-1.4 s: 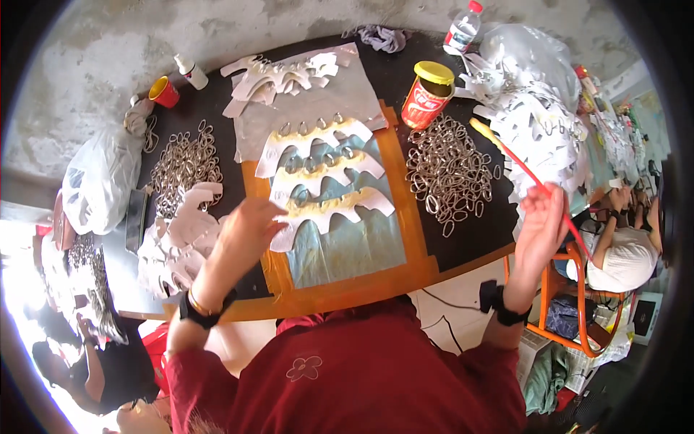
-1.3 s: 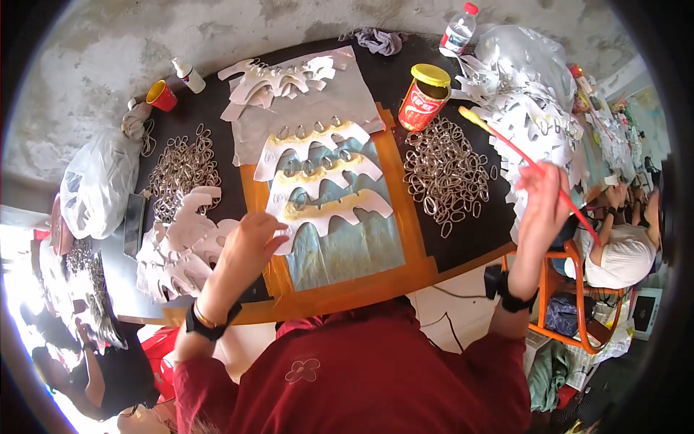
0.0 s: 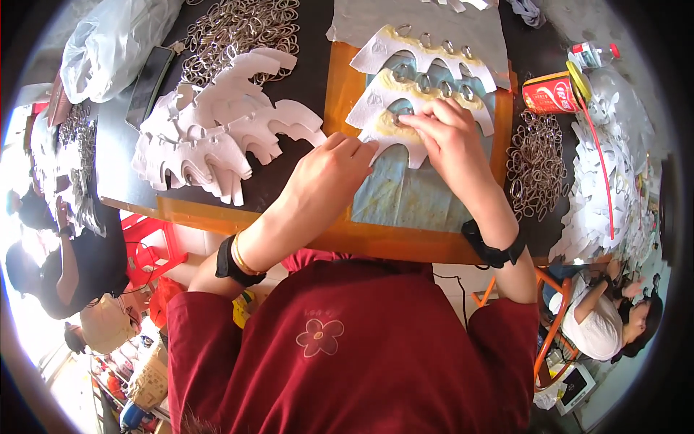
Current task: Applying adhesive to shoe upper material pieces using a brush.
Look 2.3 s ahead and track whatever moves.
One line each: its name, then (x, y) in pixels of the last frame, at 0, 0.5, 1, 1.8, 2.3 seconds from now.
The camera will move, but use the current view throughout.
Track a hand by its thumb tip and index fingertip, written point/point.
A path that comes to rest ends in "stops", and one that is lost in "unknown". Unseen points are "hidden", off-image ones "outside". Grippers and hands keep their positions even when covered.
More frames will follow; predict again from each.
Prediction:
oval metal ring: hidden hidden hidden (518, 191) (436, 134)
left hand: (365, 174)/(374, 148) (357, 180)/(370, 155) (398, 195)/(412, 173) (405, 207)/(417, 164) (404, 204)/(417, 164)
right hand: (422, 131)/(409, 120) (532, 186)/(535, 178) (510, 192)/(519, 172) (522, 185)/(525, 178) (445, 123)/(442, 120)

